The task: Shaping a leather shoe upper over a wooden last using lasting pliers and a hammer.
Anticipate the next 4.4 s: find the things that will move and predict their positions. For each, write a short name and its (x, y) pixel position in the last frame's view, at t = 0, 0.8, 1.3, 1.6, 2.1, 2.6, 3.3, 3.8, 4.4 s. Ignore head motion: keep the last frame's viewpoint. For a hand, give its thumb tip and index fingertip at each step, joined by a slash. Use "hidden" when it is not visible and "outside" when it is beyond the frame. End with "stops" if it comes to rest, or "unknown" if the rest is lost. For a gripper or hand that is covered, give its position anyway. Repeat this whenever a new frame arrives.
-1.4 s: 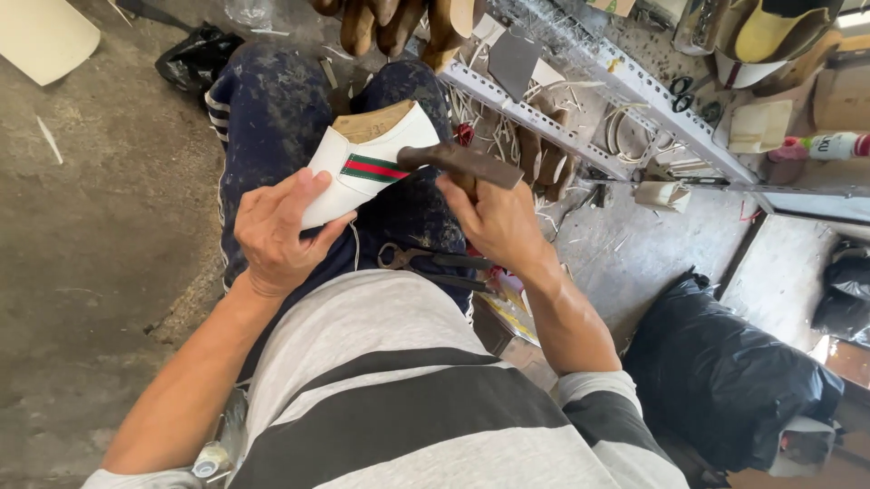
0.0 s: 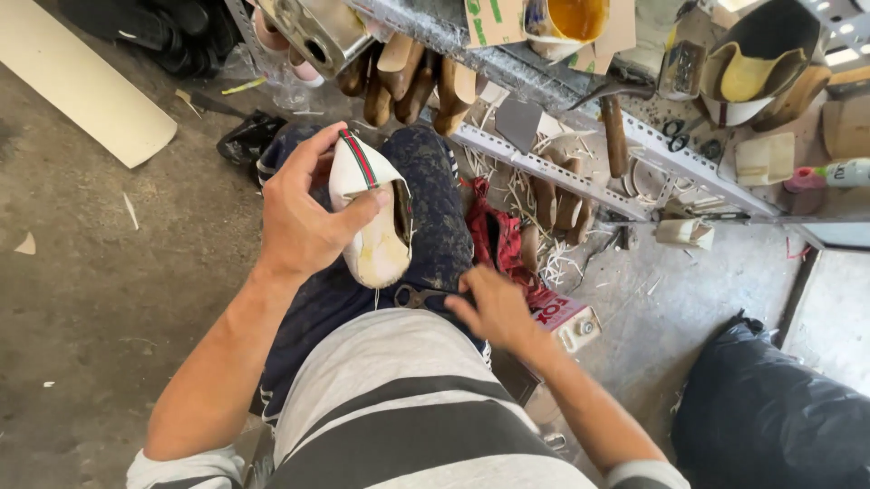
white striped leather shoe on wooden last: (372, 211) (369, 213) (373, 210) (372, 202) (376, 209) (373, 201) (384, 241) stops
wooden-handled hammer: (614, 125) (614, 125) (614, 125) (614, 125) (614, 125) (614, 125) (611, 114) (481, 191) (437, 212)
dark metal lasting pliers: (435, 300) (405, 255) (417, 252) (407, 233) (406, 246) (414, 251) (448, 309) stops
left hand: (382, 198)/(340, 130) (377, 151)/(380, 145) (381, 151)/(387, 141) (373, 142)/(380, 128) (382, 154)/(385, 142) (387, 205)/(356, 160) (398, 179)/(398, 160) (390, 190)/(395, 169) (379, 194)/(388, 168)
right hand: (447, 301)/(461, 290) (404, 278)/(397, 267) (411, 270)/(400, 265) (409, 252)/(413, 250) (405, 259)/(399, 256) (415, 266)/(408, 269) (606, 115)/(625, 113) (456, 212)/(464, 219) (426, 224)/(426, 221)

